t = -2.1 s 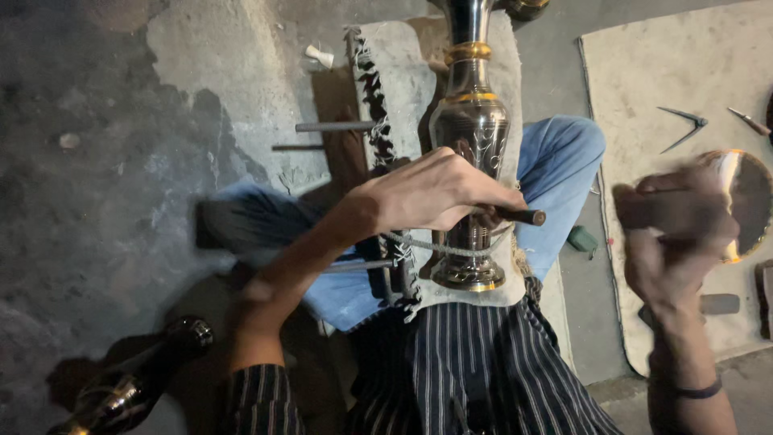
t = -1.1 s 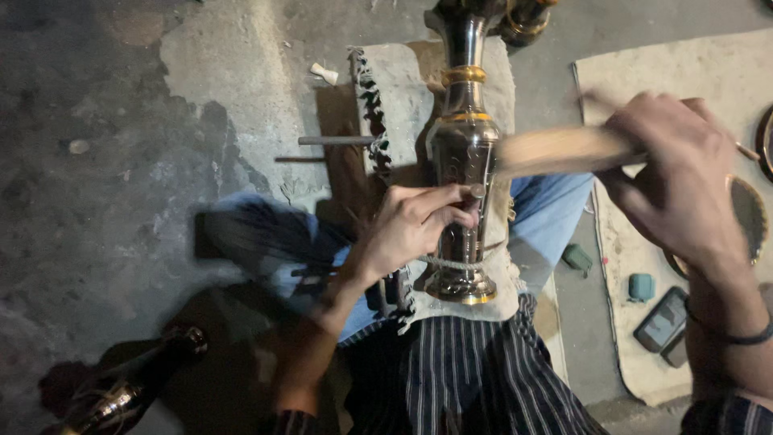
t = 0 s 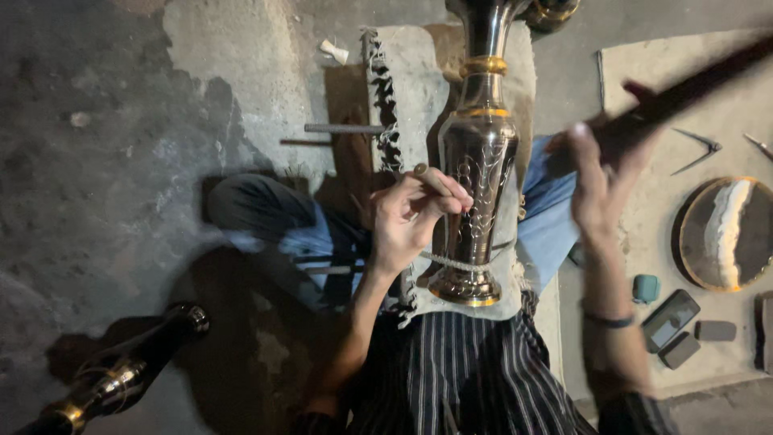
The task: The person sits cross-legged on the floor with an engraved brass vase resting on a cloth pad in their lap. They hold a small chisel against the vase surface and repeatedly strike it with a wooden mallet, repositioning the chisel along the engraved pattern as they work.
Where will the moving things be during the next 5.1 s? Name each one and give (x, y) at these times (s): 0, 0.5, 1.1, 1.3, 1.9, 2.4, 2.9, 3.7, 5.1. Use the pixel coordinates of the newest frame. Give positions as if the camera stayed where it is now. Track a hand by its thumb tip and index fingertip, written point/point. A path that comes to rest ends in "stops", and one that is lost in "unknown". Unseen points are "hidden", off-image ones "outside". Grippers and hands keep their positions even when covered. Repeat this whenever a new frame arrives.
small metal chisel: (438, 185) (443, 186) (483, 185) (493, 193) (522, 213) (519, 231) (511, 225) (478, 197) (449, 174)
wooden mallet: (664, 106) (425, 108) (537, 129) (587, 157) (681, 199) (642, 256) (715, 241) (636, 126) (446, 131)
left hand: (454, 197)/(451, 195) (460, 199)/(457, 200) (475, 199)/(483, 191) (483, 202)/(497, 185) (493, 216)/(532, 205) (479, 215)/(538, 225) (469, 216)/(520, 210) (467, 200)/(481, 190) (459, 185)/(459, 187)
right hand: (581, 129)/(627, 87) (538, 126)/(466, 74) (597, 148)/(570, 89) (627, 175)/(619, 109) (598, 235)/(643, 193) (624, 225)/(648, 203) (637, 231)/(670, 202) (650, 150)/(641, 88) (515, 115)/(445, 72)

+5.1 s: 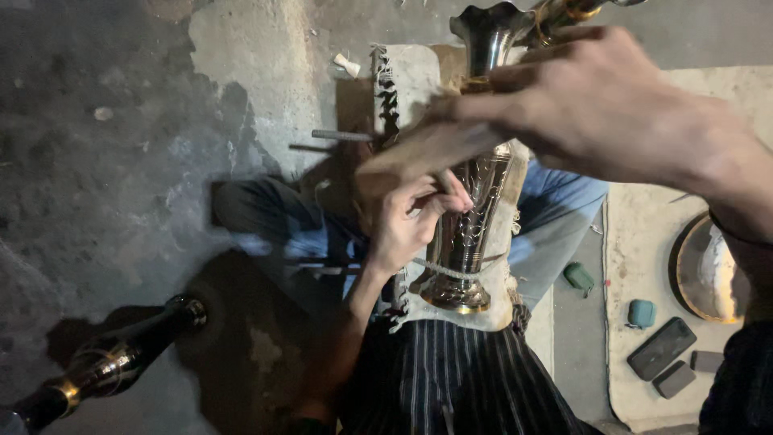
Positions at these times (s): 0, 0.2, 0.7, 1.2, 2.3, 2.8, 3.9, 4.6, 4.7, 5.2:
small metal chisel: (448, 186) (459, 183) (479, 206) (463, 145) (514, 231) (485, 205) (465, 186) (452, 190) (450, 191) (429, 197)
wooden mallet: (447, 145) (475, 130) (551, 183) (630, 236) (668, 256) (575, 207) (653, 216) (647, 82) (523, 114) (486, 106)
left hand: (457, 198)/(457, 199) (464, 195)/(468, 198) (472, 211)/(491, 197) (470, 185)/(479, 171) (473, 218)/(521, 219) (480, 216)/(498, 198) (476, 208)/(486, 189) (459, 205)/(461, 201) (458, 206)/(460, 202) (441, 210)/(437, 207)
right hand: (513, 134)/(448, 90) (565, 147)/(516, 85) (585, 203)/(576, 125) (543, 235)/(587, 210) (628, 229)/(652, 237) (614, 242)/(606, 186) (561, 204)/(617, 175) (560, 109)/(599, 60) (551, 129)/(559, 83) (536, 128)/(544, 74)

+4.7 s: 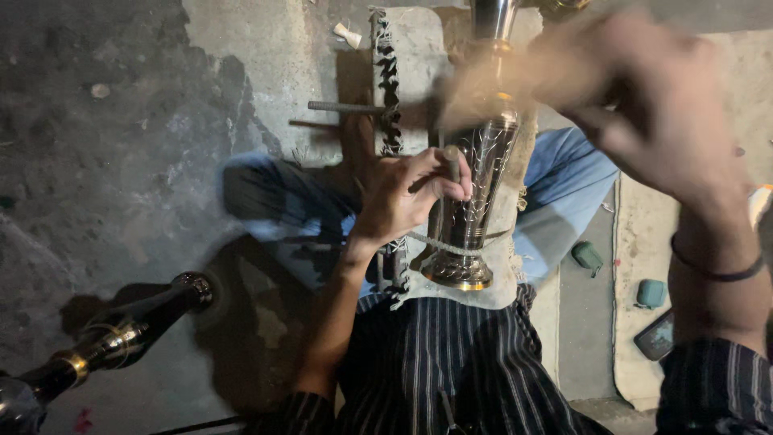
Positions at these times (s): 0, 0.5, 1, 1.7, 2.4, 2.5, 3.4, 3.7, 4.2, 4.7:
small metal chisel: (453, 166) (432, 172) (424, 162) (452, 152) (513, 170) (518, 177) (519, 209) (502, 208) (454, 140) (466, 149)
wooden mallet: (531, 79) (492, 72) (643, 35) (465, 64) (706, 144) (702, 174) (697, 257) (570, 227) (625, 124) (481, 97)
left hand: (461, 181)/(463, 177) (444, 185)/(440, 182) (453, 175)/(438, 168) (465, 162)/(462, 162) (488, 179)/(514, 159) (492, 182)/(521, 164) (475, 190)/(531, 202) (474, 185)/(523, 195) (469, 162)/(469, 157) (463, 154)/(470, 158)
right hand: (562, 96)/(571, 41) (546, 96)/(556, 34) (590, 73)/(649, 10) (571, 94)/(501, 55) (629, 150)/(687, 113) (639, 169)/(675, 137) (624, 219)/(669, 196) (586, 232)/(607, 211) (540, 165)/(570, 142) (545, 95)/(532, 17)

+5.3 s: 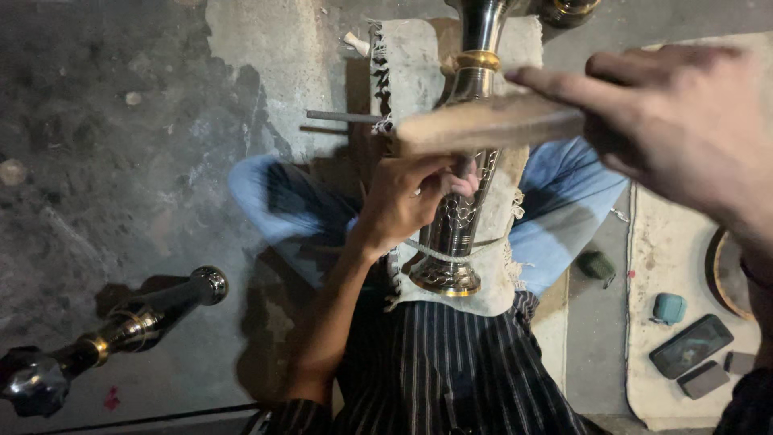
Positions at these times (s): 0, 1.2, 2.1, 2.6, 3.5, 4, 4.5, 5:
small metal chisel: (464, 167) (469, 157) (498, 173) (441, 151) (435, 107) (437, 116) (470, 120) (498, 107)
wooden mallet: (495, 124) (593, 51) (685, 103) (577, 109) outside outside (485, 83) outside
left hand: (460, 170)/(471, 165) (460, 170)/(464, 165) (480, 175)/(498, 158) (453, 172)/(461, 159) (459, 127)/(450, 118) (456, 131)/(451, 124) (474, 130)/(477, 110) (488, 129)/(496, 104)
right hand: (572, 127)/(538, 74) (601, 134)/(549, 72) (587, 179)/(628, 98) (561, 152)/(592, 117) outside (570, 56)/outside (586, 76)/(509, 17) (604, 75)/outside

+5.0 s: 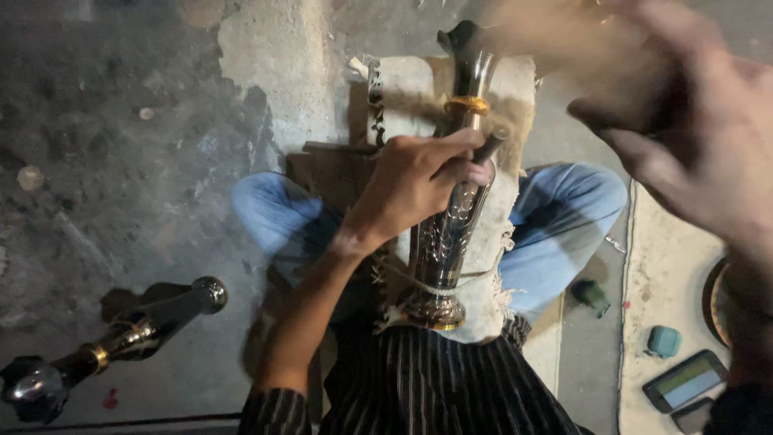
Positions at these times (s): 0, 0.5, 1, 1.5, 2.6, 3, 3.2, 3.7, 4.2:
small metal chisel: (489, 146) (522, 165) (519, 186) (460, 143) (435, 158) (448, 160) (464, 158) (507, 169) (524, 202)
wooden mallet: (580, 54) (653, 168) (586, 209) (594, 165) (411, 118) (447, 120) (487, 111) (648, 139) (710, 216)
left hand: (479, 166)/(487, 144) (496, 182)/(519, 157) (494, 181)/(535, 175) (469, 162)/(474, 153) (443, 167)/(446, 159) (448, 167)/(453, 162) (458, 164)/(467, 162) (480, 178)/(503, 154) (494, 203)/(525, 191)
right hand: (586, 129)/(572, 33) (596, 198)/(648, 122) (579, 228)/(613, 194) (549, 178)/(568, 176) (518, 82)/(485, 54) (547, 94)/(506, 53) (576, 114)/(557, 46) (592, 167)/(619, 129) (598, 213)/(625, 214)

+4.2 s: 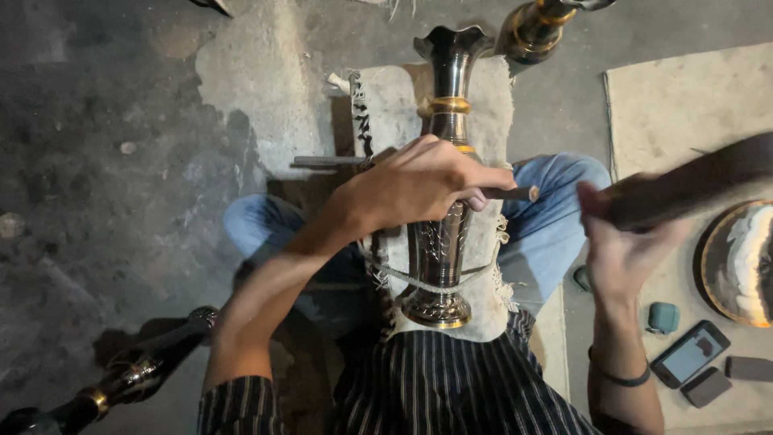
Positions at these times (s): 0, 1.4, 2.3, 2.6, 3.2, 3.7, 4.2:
small metal chisel: (512, 193) (440, 156) (417, 171) (442, 164) (490, 168) (497, 194) (430, 158)
wooden mallet: (688, 187) (432, 114) (403, 129) (442, 118) (668, 101) (566, 201) (606, 130)
left hand: (484, 197)/(512, 182) (446, 165)/(446, 165) (431, 179)/(430, 176) (437, 175)/(444, 171) (463, 176)/(480, 171) (472, 191)/(505, 185) (440, 176)/(442, 178)
right hand: (584, 197)/(610, 195) (525, 83)/(500, 59) (522, 85)/(468, 54) (551, 107)/(522, 60) (574, 172)/(597, 147) (582, 215)/(599, 218) (545, 183)/(568, 187)

